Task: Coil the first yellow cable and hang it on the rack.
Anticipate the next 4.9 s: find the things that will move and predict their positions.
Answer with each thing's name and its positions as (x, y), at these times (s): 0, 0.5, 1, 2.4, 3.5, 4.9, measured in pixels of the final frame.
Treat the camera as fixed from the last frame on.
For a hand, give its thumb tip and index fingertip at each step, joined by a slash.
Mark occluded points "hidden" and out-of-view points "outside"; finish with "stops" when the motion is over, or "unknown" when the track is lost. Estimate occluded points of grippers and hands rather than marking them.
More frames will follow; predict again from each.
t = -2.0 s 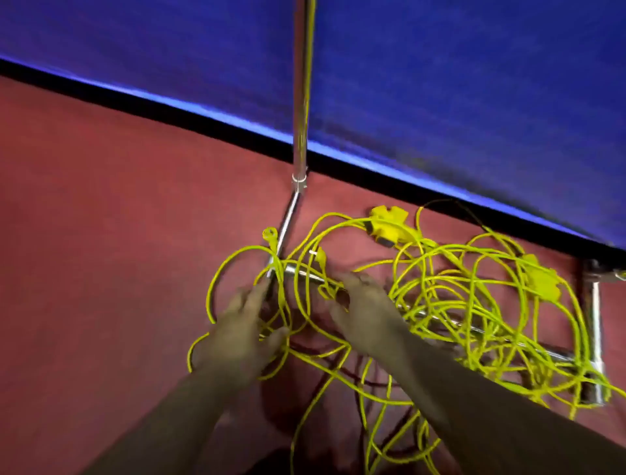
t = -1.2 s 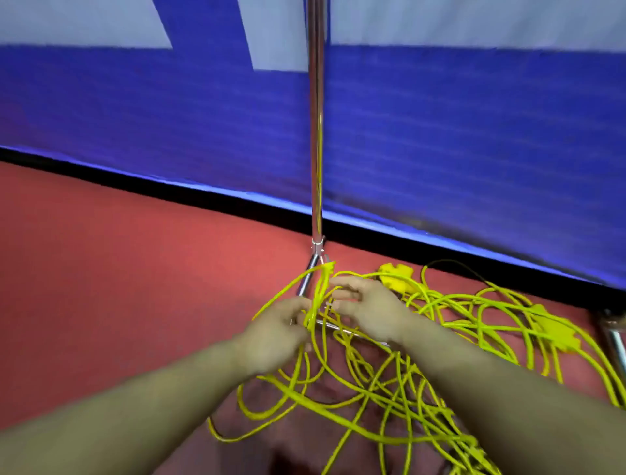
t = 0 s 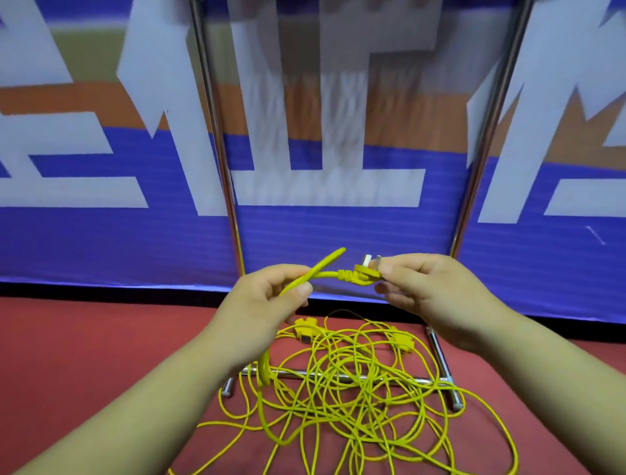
yellow power cable with plug: (311, 275) (319, 286) (313, 286) (315, 271) (313, 278) (295, 292)
left hand: (307, 285)/(315, 275) (303, 292)/(305, 297) (297, 297)/(304, 289) (289, 301)/(294, 276) (296, 306)/(287, 290) (327, 339)/(325, 331)
right hand: (376, 269)/(365, 274) (357, 302)/(345, 255) (341, 299)/(340, 278) (345, 280)/(341, 275) (352, 275)/(347, 267) (335, 263)/(344, 259)

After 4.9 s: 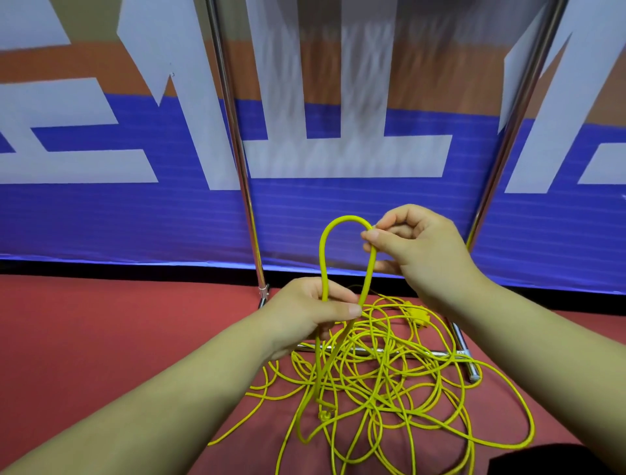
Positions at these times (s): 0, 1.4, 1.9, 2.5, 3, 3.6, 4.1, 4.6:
yellow power cable with plug: (324, 264) (334, 284) (329, 268) (325, 267) (300, 251) (305, 274) (320, 237) (319, 253)
left hand: (359, 313)/(357, 304) (326, 317)/(321, 315) (289, 283)/(298, 261) (331, 282)/(336, 287) (299, 242)/(312, 241) (291, 273)/(286, 281) (267, 237)/(276, 245) (319, 279)/(318, 278)
right hand: (368, 234)/(378, 228) (334, 264)/(330, 270) (362, 239)/(364, 241) (359, 228)/(357, 236) (309, 315)/(305, 303) (359, 249)/(356, 250) (357, 261)/(356, 266) (346, 257)/(356, 268)

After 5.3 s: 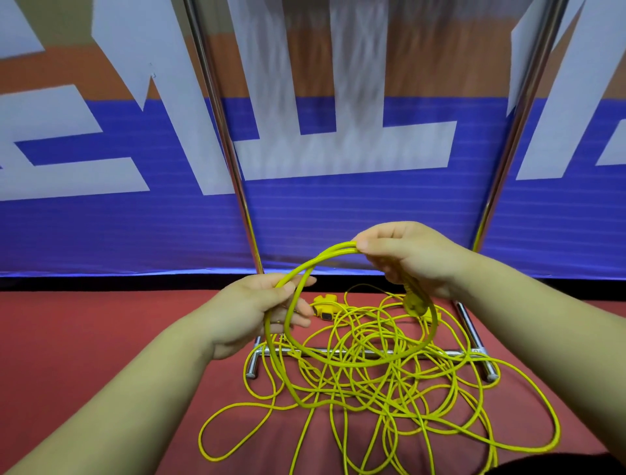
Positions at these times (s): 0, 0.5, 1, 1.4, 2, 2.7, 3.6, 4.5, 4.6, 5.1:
yellow power cable with plug: (308, 265) (297, 230) (306, 252) (289, 256) (290, 257) (297, 267) (229, 284) (272, 361) (275, 366) (298, 255)
left hand: (295, 284)/(314, 284) (270, 238)/(279, 262) (301, 254)/(311, 284) (282, 275)/(300, 282) (290, 269)/(300, 274) (298, 282)/(310, 288) (187, 210)/(194, 220) (292, 259)/(283, 273) (313, 273)/(296, 284) (308, 270)/(294, 288)
right hand: (356, 246)/(353, 251) (358, 249)/(356, 253) (346, 249)/(340, 253) (357, 245)/(349, 245) (346, 258)/(336, 237) (341, 247)/(343, 246) (276, 351)/(282, 361) (365, 284)/(366, 287) (360, 282)/(366, 284) (352, 260)/(369, 252)

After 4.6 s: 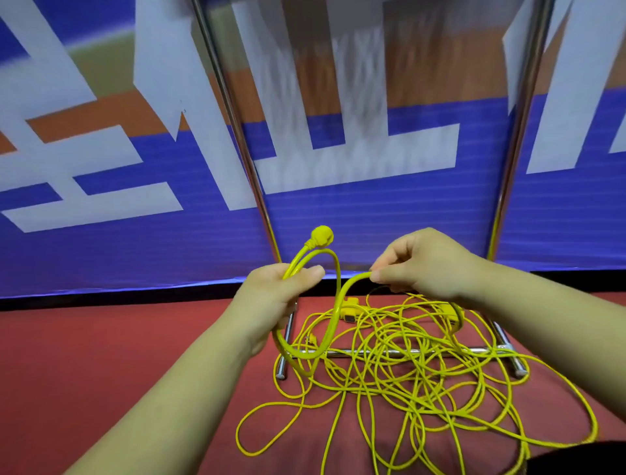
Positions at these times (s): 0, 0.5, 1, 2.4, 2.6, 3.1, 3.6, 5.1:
yellow power cable with plug: (298, 351) (313, 255) (271, 267) (322, 311) (329, 311) (300, 334) (281, 337) (261, 288)
left hand: (326, 269)/(312, 280) (322, 267)/(310, 283) (241, 230)/(248, 240) (325, 274)/(342, 288) (333, 274)/(349, 287) (304, 238)/(313, 261) (278, 250)/(289, 257) (241, 227)/(241, 229)
right hand: (369, 277)/(375, 278) (360, 257)/(375, 249) (374, 291)/(373, 301) (355, 253)/(363, 240) (353, 251)/(360, 241) (363, 237)/(361, 224) (356, 233)/(349, 254) (343, 230)/(346, 225)

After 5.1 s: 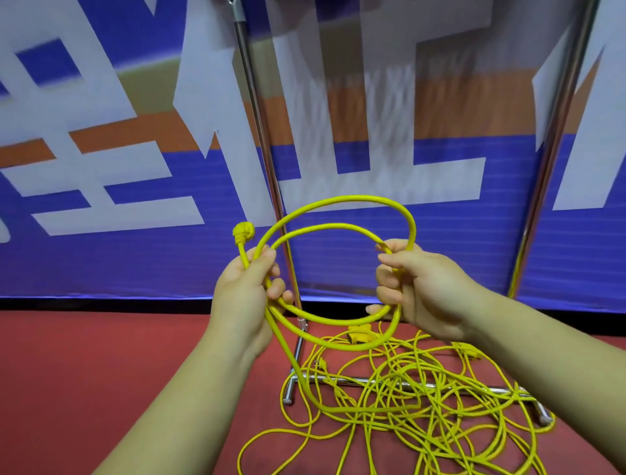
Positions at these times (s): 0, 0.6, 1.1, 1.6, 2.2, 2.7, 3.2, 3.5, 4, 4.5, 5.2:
yellow power cable with plug: (289, 311) (291, 339) (308, 346) (313, 372) (281, 305) (248, 315) (280, 338) (327, 331) (382, 333) (357, 354) (287, 319)
left hand: (273, 249)/(273, 251) (299, 277)/(298, 275) (316, 271)/(316, 284) (337, 288)/(337, 310) (258, 235)/(271, 252) (200, 243)/(211, 258) (248, 254)/(257, 278) (316, 287)/(317, 308) (366, 297)/(374, 309) (347, 270)/(355, 287) (238, 236)/(248, 253)
right hand: (374, 258)/(378, 254) (413, 225)/(372, 269) (388, 247)/(405, 275) (378, 244)/(402, 275) (323, 399)/(319, 387) (374, 393)/(404, 398) (411, 284)/(410, 291) (403, 283)/(399, 286) (398, 266)/(398, 271) (399, 282)/(393, 278) (356, 420)/(359, 421)

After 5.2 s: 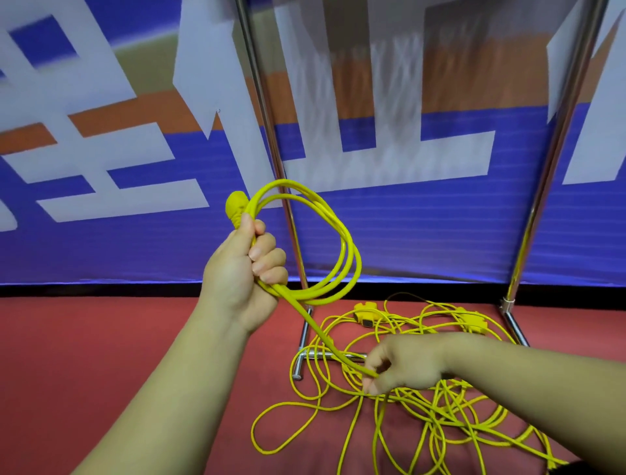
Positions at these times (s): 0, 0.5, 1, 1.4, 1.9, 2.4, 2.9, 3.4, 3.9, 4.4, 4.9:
yellow power cable with plug: (298, 294) (249, 308) (284, 313) (340, 324) (378, 316) (378, 336) (360, 317) (315, 302) (268, 303) (305, 318) (370, 324)
left hand: (248, 212)/(259, 228) (197, 240)/(208, 252) (246, 232)/(254, 249) (332, 257)/(332, 274) (371, 279)/(374, 291) (366, 266)/(375, 290) (349, 252)/(354, 267) (278, 217)/(285, 233) (218, 227)/(227, 243) (295, 257)/(290, 269) (382, 277)/(362, 280)
right hand: (367, 389)/(369, 390) (399, 371)/(396, 373) (403, 306)/(409, 316) (412, 263)/(411, 267) (414, 243)/(412, 252) (405, 239)/(405, 252) (398, 254)/(400, 251) (353, 385)/(344, 379) (405, 399)/(402, 396) (416, 285)/(418, 285) (413, 250)/(422, 256)

